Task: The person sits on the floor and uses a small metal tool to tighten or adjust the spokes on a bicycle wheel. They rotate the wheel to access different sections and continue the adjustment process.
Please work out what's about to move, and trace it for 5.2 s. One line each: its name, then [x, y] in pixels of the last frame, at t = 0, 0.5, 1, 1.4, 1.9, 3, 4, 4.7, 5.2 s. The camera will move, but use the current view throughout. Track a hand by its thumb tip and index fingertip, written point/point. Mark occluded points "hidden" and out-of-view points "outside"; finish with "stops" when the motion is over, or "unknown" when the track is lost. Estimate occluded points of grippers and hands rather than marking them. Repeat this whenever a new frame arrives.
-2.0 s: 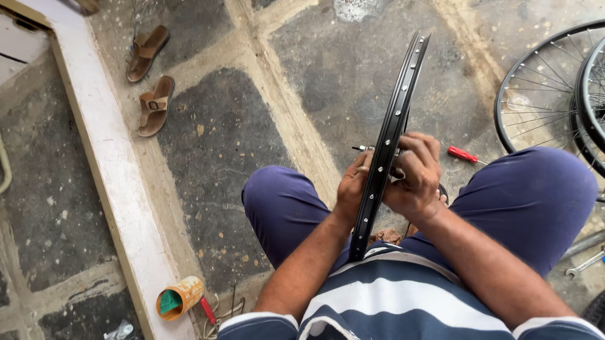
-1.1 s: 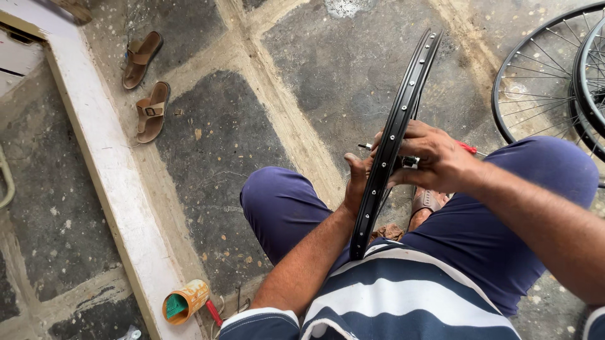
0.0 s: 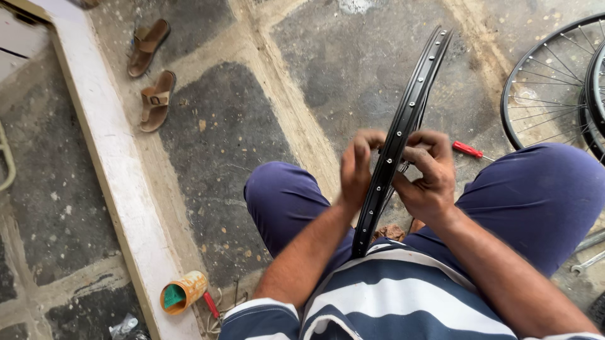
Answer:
black spoked bicycle wheel: [397, 147] [384, 153] [377, 149] [367, 153] [368, 154] [378, 158] [380, 153] [379, 159] [398, 144]
small metal spoke wrench: hidden [391, 175] [373, 155] [373, 159] [373, 165] [372, 172] [379, 168] hidden hidden
left hand: [359, 148]/[385, 139] [383, 163]/[370, 104] [375, 134]/[361, 95] [383, 82]/[377, 37] [401, 77]/[390, 66] [401, 84]/[395, 50] [403, 83]/[394, 53] [375, 78]/[367, 50] outside
right hand: [390, 169]/[395, 150] [391, 184]/[386, 171] [381, 154]/[371, 150] [361, 174]/[353, 154] [380, 165]/[368, 147] [375, 179]/[360, 161] [365, 154]/[374, 153] [347, 170]/[351, 148] [349, 162]/[354, 142]

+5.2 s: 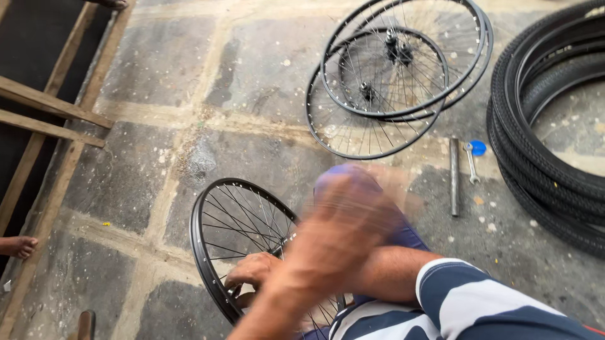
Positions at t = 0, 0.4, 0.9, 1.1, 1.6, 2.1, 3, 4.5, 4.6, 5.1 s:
black spoked bicycle wheel: [265, 260] [275, 275] [257, 270] [254, 272] [255, 278] [251, 272] [245, 266] [245, 271] stops
left hand: [378, 234]/[411, 192] [268, 194]/[240, 162] [242, 216]/[217, 191] [239, 211]/[211, 190] [235, 217]/[205, 193] [217, 229]/[203, 214] [223, 223]/[194, 210] [223, 211]/[222, 204] stops
right hand: [241, 303]/[232, 287] [268, 280]/[258, 272] [254, 281]/[243, 283] [256, 289]/[242, 282] [259, 300]/[249, 285] [281, 312]/[276, 306] [255, 298]/[261, 281] [260, 312]/[246, 304] [260, 306]/[249, 288] [266, 303]/[250, 300]

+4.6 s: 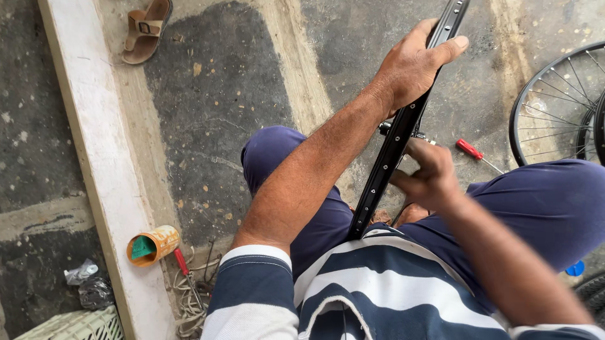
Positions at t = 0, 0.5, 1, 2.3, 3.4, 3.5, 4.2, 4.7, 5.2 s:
black spoked bicycle wheel: [405, 127] [407, 131] [404, 132] [409, 146] [405, 128] [406, 128] [408, 121] [404, 122] [403, 125]
left hand: [463, 44]/[446, 30] [468, 47]/[449, 31] [469, 47]/[452, 33] [452, 51]/[446, 38] [440, 35]/[442, 34] [437, 32]/[442, 33] [445, 26]/[443, 59] [441, 29]/[441, 58] [439, 30]/[440, 54]
right hand: [382, 168]/[390, 144] [403, 178]/[391, 158] [369, 170]/[390, 149] [388, 178]/[382, 153] [397, 153]/[382, 139] [400, 171]/[387, 145] [378, 146]/[405, 150] [396, 151]/[380, 133] [394, 153]/[396, 141]

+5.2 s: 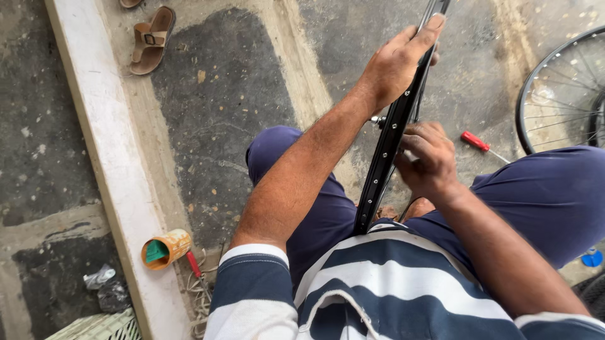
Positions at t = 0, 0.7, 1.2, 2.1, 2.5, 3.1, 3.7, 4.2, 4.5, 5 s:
small metal spoke wrench: hidden hidden hidden hidden hidden hidden [405, 154] [400, 157] [398, 158] [405, 137]
left hand: [431, 26]/[435, 50] [424, 25]/[429, 54] [429, 19]/[428, 55] [420, 20]/[426, 52] [420, 23]/[427, 53] [422, 19]/[426, 58] [385, 58]/[409, 95] [376, 72]/[407, 103] [433, 63]/[406, 30] [413, 55]/[414, 37]
right hand: [392, 151]/[393, 140] [388, 156]/[392, 141] [368, 148]/[396, 144] [374, 149]/[395, 144] [391, 156]/[373, 134] [364, 153]/[392, 149] [411, 166]/[409, 156] [392, 165]/[379, 142] [385, 160]/[394, 151] [403, 146]/[405, 130]

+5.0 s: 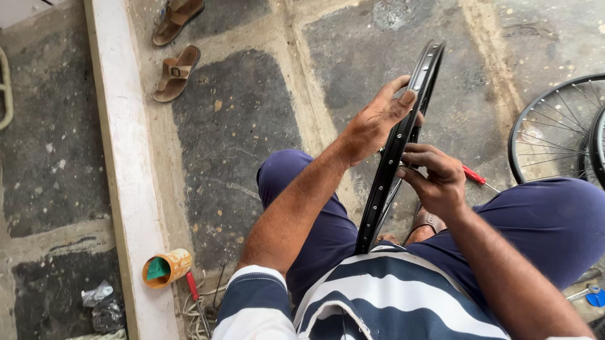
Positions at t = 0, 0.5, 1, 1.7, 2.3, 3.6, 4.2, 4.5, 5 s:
black spoked bicycle wheel: [398, 151] [400, 155] [398, 160] [398, 158] [427, 161] [446, 157] [445, 160] [450, 158] [444, 164]
small metal spoke wrench: [402, 167] hidden hidden hidden hidden hidden [471, 174] [480, 176] [480, 179]
left hand: [407, 96]/[408, 81] [428, 104]/[407, 66] [441, 105]/[422, 56] [434, 105]/[414, 58] [420, 151]/[435, 158] [435, 168]/[450, 162] [442, 160]/[458, 157] [436, 157]/[457, 159] [450, 157]/[461, 177]
right hand: [400, 175]/[402, 160] [379, 167]/[402, 163] [404, 172]/[389, 158] [395, 174]/[397, 157] [425, 159]/[445, 153] [458, 159]/[474, 149] [436, 164]/[468, 158] [444, 166]/[467, 157] [459, 187]/[468, 156]

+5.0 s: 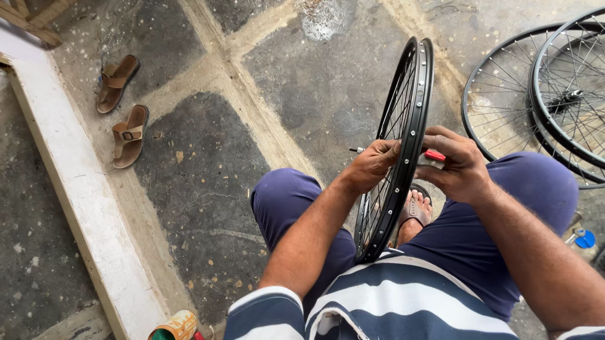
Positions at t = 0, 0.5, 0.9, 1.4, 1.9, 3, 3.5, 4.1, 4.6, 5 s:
black spoked bicycle wheel: [395, 154] [394, 152] [391, 154] [387, 147] [381, 151] [393, 144] [380, 146] [373, 144] [366, 143] [366, 146]
small metal spoke wrench: [427, 161] [418, 163] [413, 162] [406, 152] hidden [405, 189] hidden hidden hidden hidden
left hand: [399, 145]/[417, 161] [365, 143]/[414, 162] [354, 137]/[408, 146] [347, 139]/[405, 146] [407, 145]/[381, 95] [398, 212]/[381, 148] [386, 192]/[371, 124] [388, 186]/[345, 130] [381, 184]/[345, 131] [388, 187]/[348, 129]
right hand: [412, 174]/[410, 143] [401, 176]/[400, 148] [405, 179]/[382, 147] [386, 156]/[391, 138] [390, 160]/[393, 148] [399, 194]/[390, 179] [384, 157]/[382, 143] [377, 164]/[364, 149] [364, 163]/[371, 149] [374, 169]/[367, 157]

